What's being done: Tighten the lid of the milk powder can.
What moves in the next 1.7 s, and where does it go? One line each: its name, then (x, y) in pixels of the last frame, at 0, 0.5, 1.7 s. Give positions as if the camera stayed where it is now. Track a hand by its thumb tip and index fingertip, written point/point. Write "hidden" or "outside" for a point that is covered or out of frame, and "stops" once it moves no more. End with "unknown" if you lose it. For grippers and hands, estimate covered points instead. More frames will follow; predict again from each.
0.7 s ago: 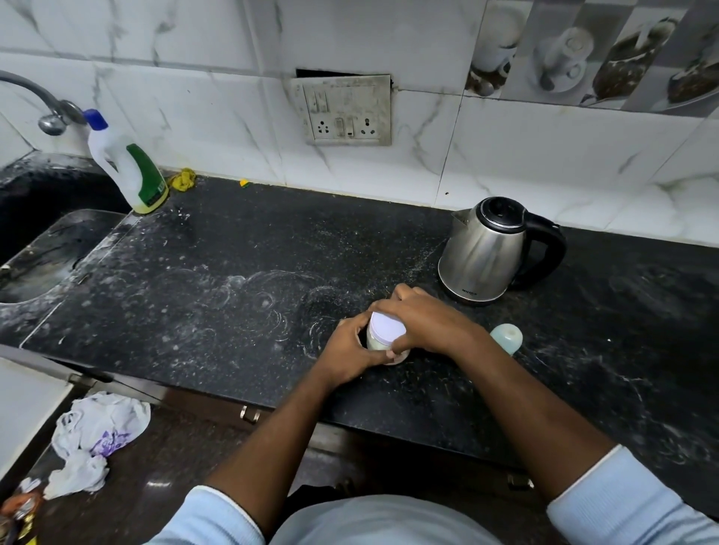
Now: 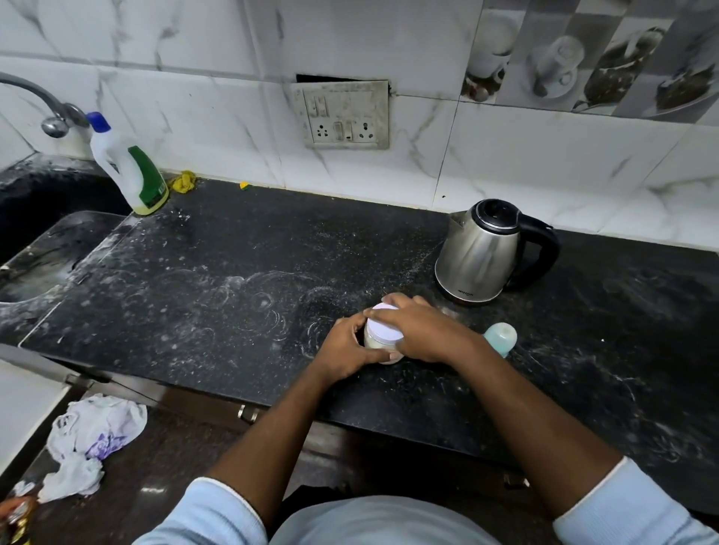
right hand: (392, 346)/(363, 306) (379, 352)/(374, 300) (369, 340)/(381, 294)

